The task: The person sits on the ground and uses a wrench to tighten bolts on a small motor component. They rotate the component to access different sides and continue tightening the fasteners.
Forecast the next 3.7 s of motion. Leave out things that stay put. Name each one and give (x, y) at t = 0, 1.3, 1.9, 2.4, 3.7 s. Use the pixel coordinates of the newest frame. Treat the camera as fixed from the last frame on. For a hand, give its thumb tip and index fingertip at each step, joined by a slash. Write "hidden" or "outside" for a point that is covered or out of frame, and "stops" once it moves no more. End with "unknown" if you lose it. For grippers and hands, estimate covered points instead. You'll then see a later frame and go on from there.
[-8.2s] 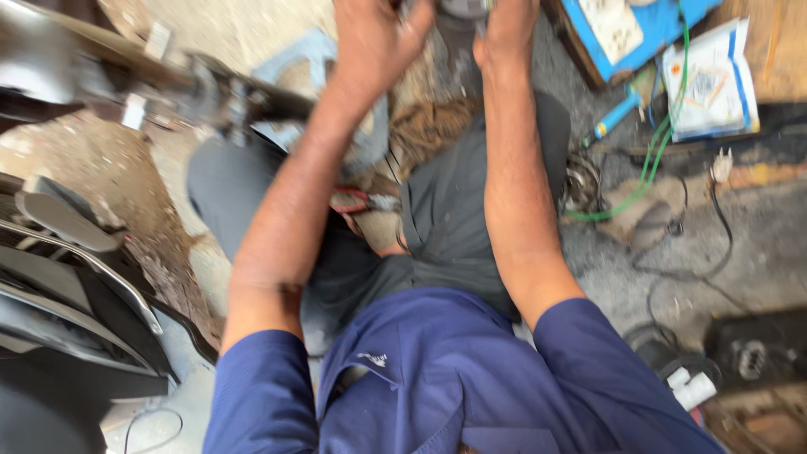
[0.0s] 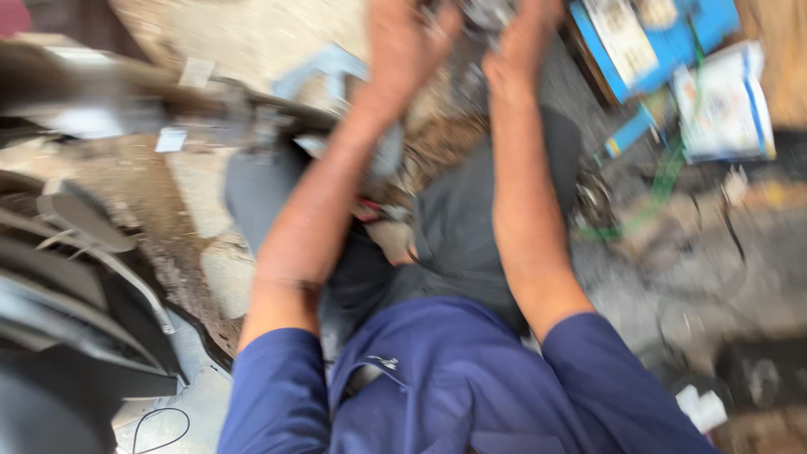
small metal socket wrench: hidden (434, 23) (431, 17) (416, 15) (441, 23)
left hand: (454, 7)/(439, 2) (455, 36)/(430, 12) (465, 10)/outside (434, 13)/outside (444, 16)/(438, 14)
right hand: outside outside outside (522, 0)/outside (525, 0)/outside

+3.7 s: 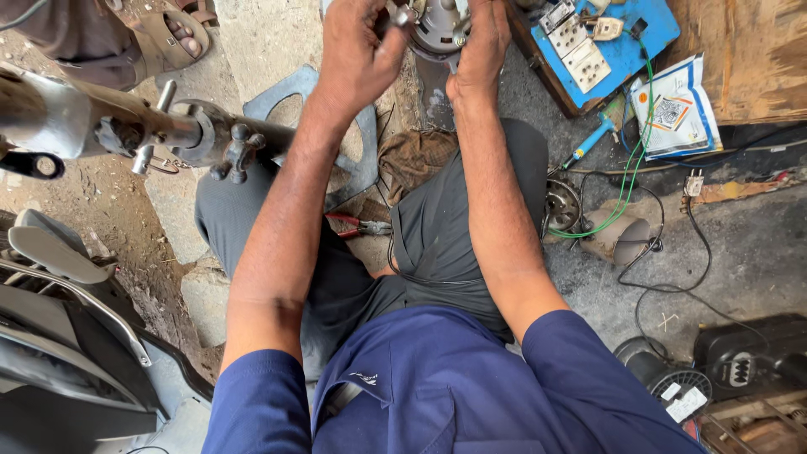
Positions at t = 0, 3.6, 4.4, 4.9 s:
small round metal motor: (441, 23) hidden outside (461, 2)
left hand: (402, 11)/(397, 9) (425, 14)/(402, 24) (430, 7)/(407, 4) (430, 17)/(418, 11)

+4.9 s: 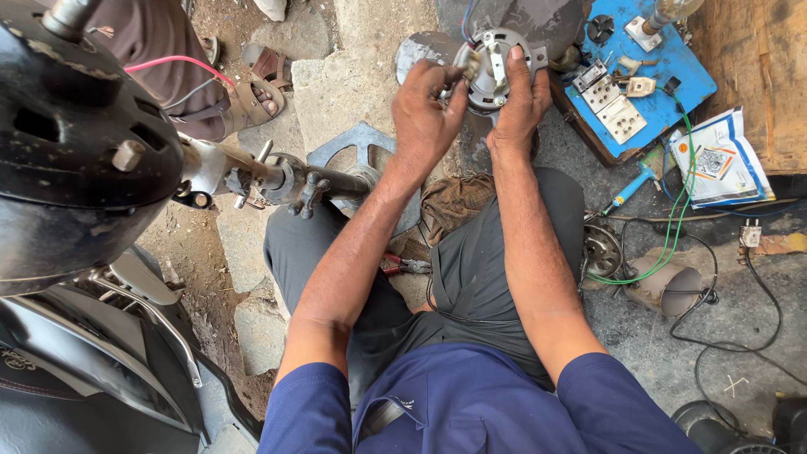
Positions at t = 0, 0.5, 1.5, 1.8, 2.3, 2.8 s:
small round metal motor: (494, 72) (487, 73) (482, 87) (473, 96) stops
left hand: (465, 84)/(455, 79) (460, 82)/(458, 57) (456, 80)/(457, 75) (450, 84)/(454, 79) (444, 84)/(448, 76) (441, 91)/(445, 87)
right hand: (519, 60)/(520, 45) (513, 62)/(511, 49) (514, 72)/(508, 62) (503, 75)/(493, 70) (497, 78)/(490, 74) (480, 79)/(501, 73)

